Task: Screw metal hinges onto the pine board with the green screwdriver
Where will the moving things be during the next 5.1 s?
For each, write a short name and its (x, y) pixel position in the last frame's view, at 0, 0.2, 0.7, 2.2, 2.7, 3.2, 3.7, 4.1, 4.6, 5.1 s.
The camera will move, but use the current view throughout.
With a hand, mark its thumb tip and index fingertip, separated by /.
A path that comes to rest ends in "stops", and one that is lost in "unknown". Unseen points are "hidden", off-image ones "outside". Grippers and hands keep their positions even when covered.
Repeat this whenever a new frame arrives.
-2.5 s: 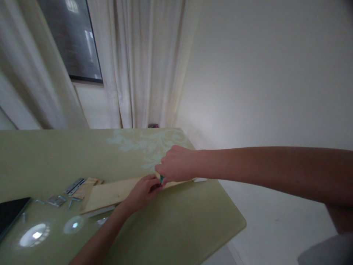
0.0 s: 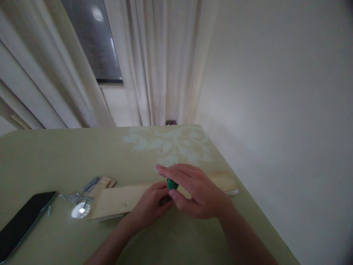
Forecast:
green-handled screwdriver: (172, 186) (170, 192) (168, 196) (170, 192) (169, 192) (168, 192) (168, 192) (169, 193) (172, 189) (171, 192)
right hand: (166, 197)/(156, 173) (166, 199)/(156, 178) (166, 204)/(157, 190) (175, 193)/(154, 178) (173, 192)/(157, 181) (169, 196)/(159, 183) (171, 196)/(159, 186) (177, 195)/(163, 188) (171, 193)/(163, 181) (163, 198)/(158, 182)

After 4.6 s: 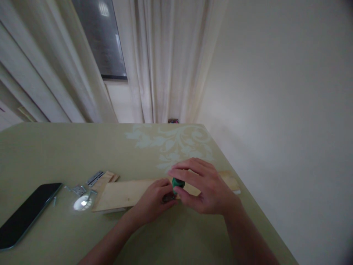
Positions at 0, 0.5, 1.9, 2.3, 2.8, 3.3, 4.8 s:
green-handled screwdriver: (177, 185) (176, 188) (173, 187) (177, 184) (176, 189) stops
right hand: (176, 189)/(168, 177) (169, 193)/(164, 177) (172, 186)/(164, 173) (174, 183)/(166, 166) (174, 185)/(166, 171) (173, 187)/(163, 172) (169, 187)/(165, 179)

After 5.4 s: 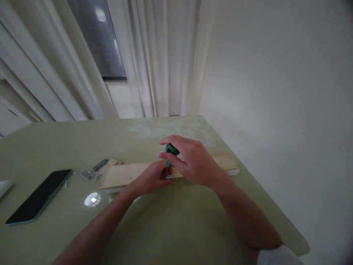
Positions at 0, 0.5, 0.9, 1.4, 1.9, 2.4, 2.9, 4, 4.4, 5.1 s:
green-handled screwdriver: (170, 157) (171, 160) (172, 159) (163, 157) (163, 160) (193, 164) (204, 181) (205, 179) (203, 182) (205, 183)
right hand: (161, 155)/(160, 147) (165, 150)/(165, 149) (171, 147)/(169, 146) (161, 156)/(151, 144) (159, 155)/(153, 147) (195, 147)/(205, 148) (216, 171)/(224, 179) (218, 171)/(222, 178) (215, 171)/(218, 178) (221, 171)/(220, 177)

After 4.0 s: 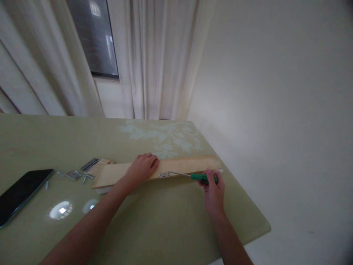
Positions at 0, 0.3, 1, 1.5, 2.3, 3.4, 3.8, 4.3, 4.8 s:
left hand: (158, 161)/(156, 163) (158, 161)/(157, 163) (158, 161)/(158, 163) (158, 162)/(157, 164) (158, 161)/(157, 164) (158, 162)/(157, 164) (158, 161)/(157, 164) (164, 175)/(167, 163) (156, 175)/(162, 172)
right hand: (207, 169)/(209, 176) (205, 169)/(207, 176) (209, 169)/(208, 175) (214, 170)/(210, 175) (211, 169)/(206, 175) (212, 170)/(204, 175) (213, 171)/(206, 175) (219, 169)/(209, 172) (215, 166)/(207, 171)

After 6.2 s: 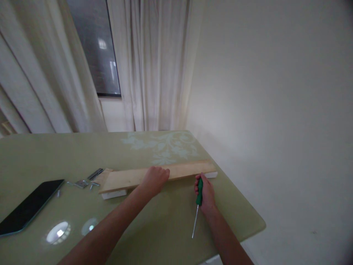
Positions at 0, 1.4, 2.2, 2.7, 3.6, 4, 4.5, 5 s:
green-handled screwdriver: (199, 200) (175, 155) (177, 154) (180, 153) (182, 152) (184, 150) (185, 150) (180, 152)
left hand: (161, 179)/(164, 178) (159, 182)/(159, 179) (160, 180)/(162, 181) (160, 179)/(161, 180) (162, 180)/(162, 181) (161, 180)/(162, 181) (158, 178)/(156, 181) (160, 176)/(161, 180)
right hand: (200, 171)/(198, 179) (175, 131)/(175, 148) (178, 128)/(176, 148) (184, 124)/(180, 144) (187, 123)/(183, 143) (195, 122)/(189, 142) (198, 122)/(193, 141) (188, 125)/(184, 143)

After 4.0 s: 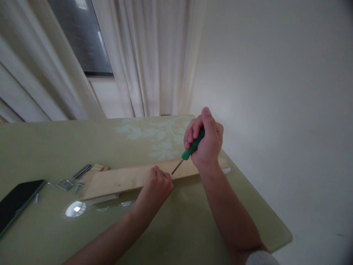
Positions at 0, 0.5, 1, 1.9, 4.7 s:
green-handled screwdriver: (189, 152) (191, 151) (183, 152) (173, 155) (142, 170)
left hand: (160, 178)/(162, 178) (157, 176)/(154, 179) (157, 175)/(160, 179) (155, 176)/(162, 172) (158, 161)/(159, 163)
right hand: (210, 103)/(196, 136) (216, 102)/(204, 137) (196, 109)/(189, 138) (184, 113)/(183, 136) (132, 155)/(148, 157)

